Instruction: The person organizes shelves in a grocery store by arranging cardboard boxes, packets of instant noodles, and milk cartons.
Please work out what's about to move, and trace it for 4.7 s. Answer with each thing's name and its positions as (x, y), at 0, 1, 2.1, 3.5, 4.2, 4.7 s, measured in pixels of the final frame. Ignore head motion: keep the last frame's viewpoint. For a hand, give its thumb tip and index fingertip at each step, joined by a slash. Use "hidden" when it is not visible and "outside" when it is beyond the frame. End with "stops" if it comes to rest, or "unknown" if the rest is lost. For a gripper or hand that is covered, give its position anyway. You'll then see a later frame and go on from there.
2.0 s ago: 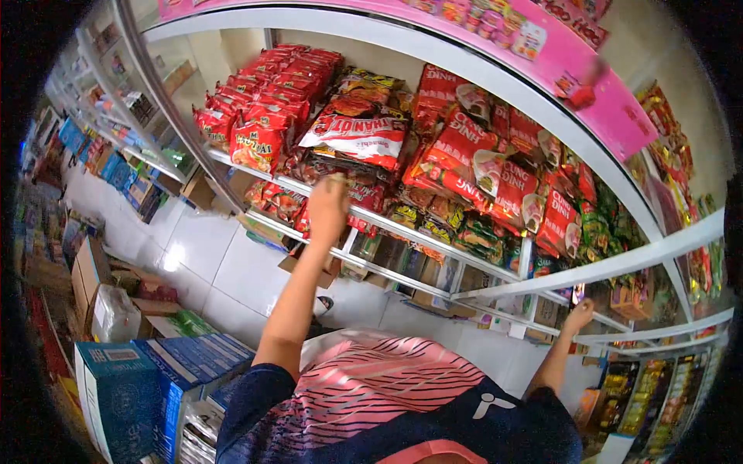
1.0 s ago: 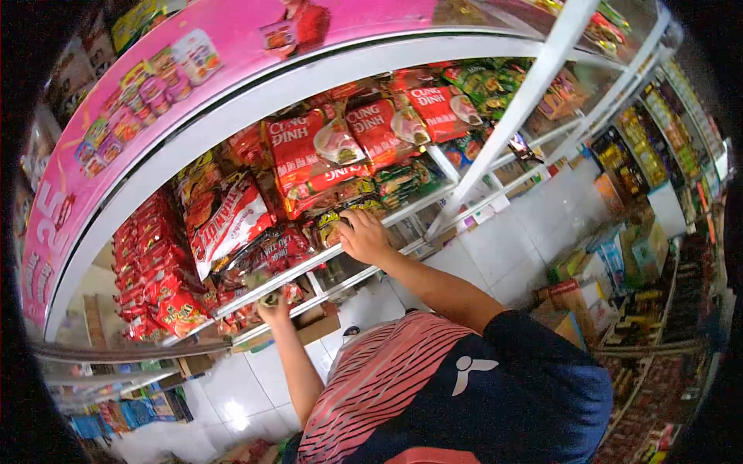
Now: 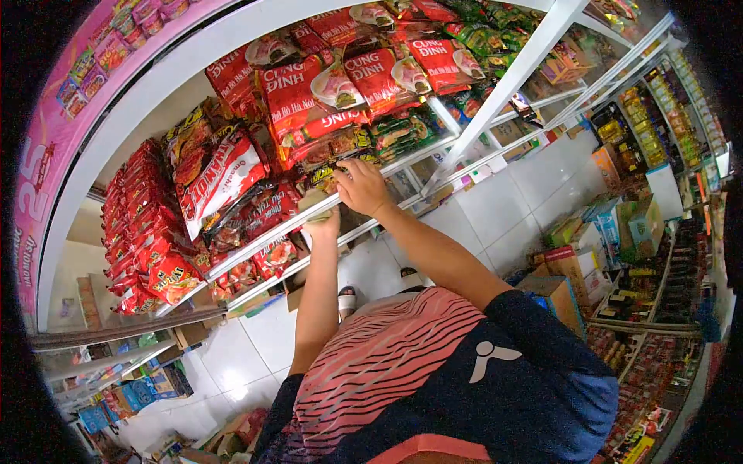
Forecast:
olive-green cleaning cloth: (315, 205) (306, 193) (340, 171) (354, 151) (356, 167) (346, 173)
left hand: (296, 203)/(302, 197) (314, 208)/(305, 192) (310, 205)/(305, 186) stops
right hand: (340, 186)/(336, 172) (323, 201)/(321, 183) (346, 185)/(343, 175) (356, 163)/(353, 158) (366, 173)/(360, 169) (357, 180)/(351, 176)

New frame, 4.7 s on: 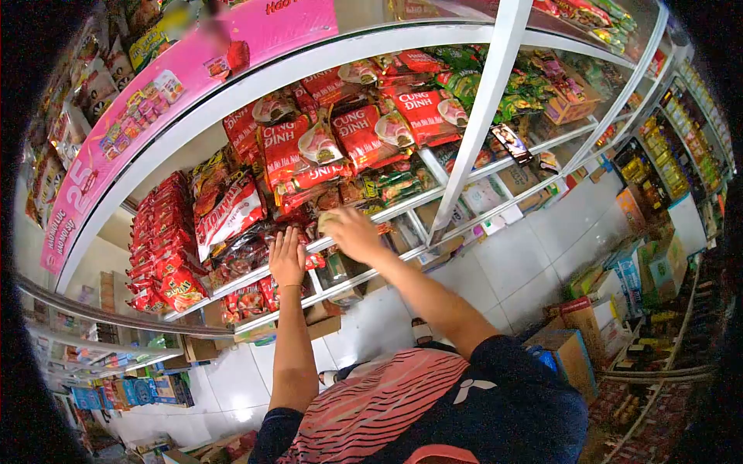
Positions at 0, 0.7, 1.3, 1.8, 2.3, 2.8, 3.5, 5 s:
olive-green cleaning cloth: (329, 220) (364, 204) (393, 186) (384, 187) (371, 195) (331, 211) (264, 243) (251, 259)
left hand: (298, 244)/(294, 228) (298, 243)/(294, 228) (298, 244)/(294, 228) (298, 244)/(294, 228) (298, 244)/(294, 227) (336, 224)/(324, 208) (293, 230)/(283, 227) (263, 255)/(253, 248)
right hand: (338, 227)/(332, 223) (366, 215)/(359, 205) (383, 194)/(383, 185) (378, 196)/(381, 191) (372, 205)/(369, 198) (335, 219)/(333, 201) (508, 142)/(517, 141) (499, 172)/(502, 164)

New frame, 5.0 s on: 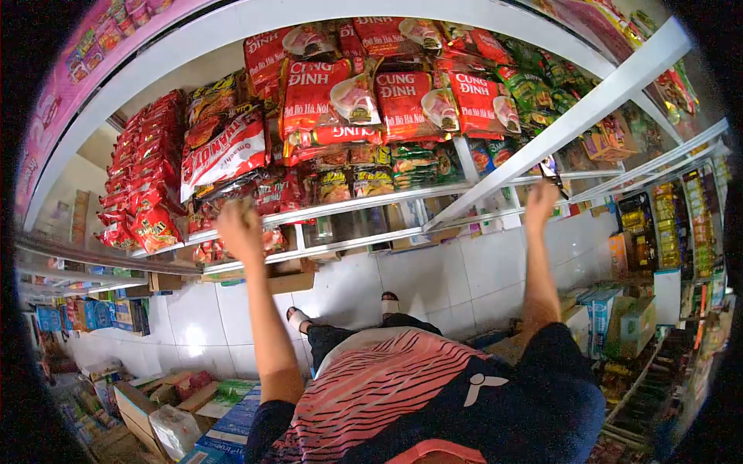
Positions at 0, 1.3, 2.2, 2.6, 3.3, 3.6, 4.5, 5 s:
olive-green cleaning cloth: (240, 211) (276, 190) (198, 224) (359, 187) (273, 238) (292, 229) (501, 376) (577, 331)
left hand: (255, 209)/(244, 199) (295, 200)/(289, 186) (214, 228)/(203, 221) (381, 202)/(376, 185) (269, 247)/(259, 225) (249, 253)/(254, 244) (503, 377)/(514, 371) (574, 324)/(578, 323)
right hand: (529, 189)/(535, 183) (403, 174)/(407, 166) (402, 174)/(405, 162) (401, 174)/(405, 160) (285, 230)/(268, 224) (309, 216)/(297, 212) (498, 378)/(498, 368) (574, 334)/(586, 334)

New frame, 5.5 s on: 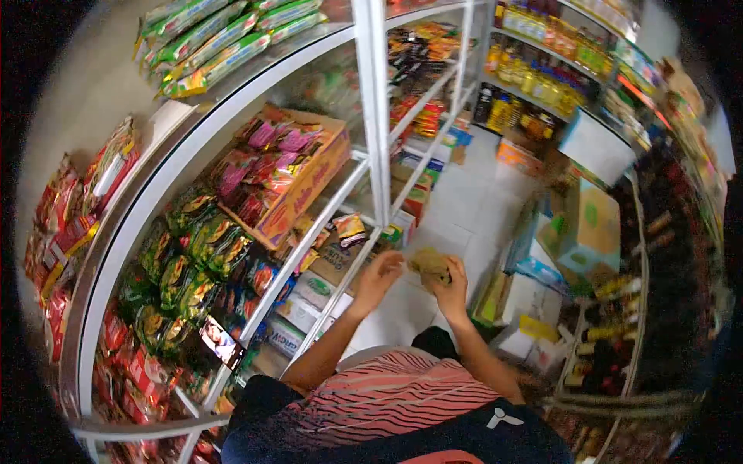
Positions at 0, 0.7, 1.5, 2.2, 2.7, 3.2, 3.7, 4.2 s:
olive-green cleaning cloth: (428, 263) (302, 222) (293, 239) (270, 233) (291, 236) (287, 204) (318, 198) (328, 153)
left hand: (398, 272)/(398, 260) (306, 252)/(285, 249) (280, 260)/(264, 256) (263, 266)/(249, 273) (260, 259)/(251, 264) (296, 246)/(266, 254) (294, 248)/(267, 255) unknown
right hand: (428, 277)/(438, 254) (308, 227)/(295, 220) (298, 233)/(294, 232) (280, 229)/(275, 229) (293, 233)/(289, 234) (300, 202)/(293, 202) (325, 193)/(317, 194) (341, 161)/(333, 159)

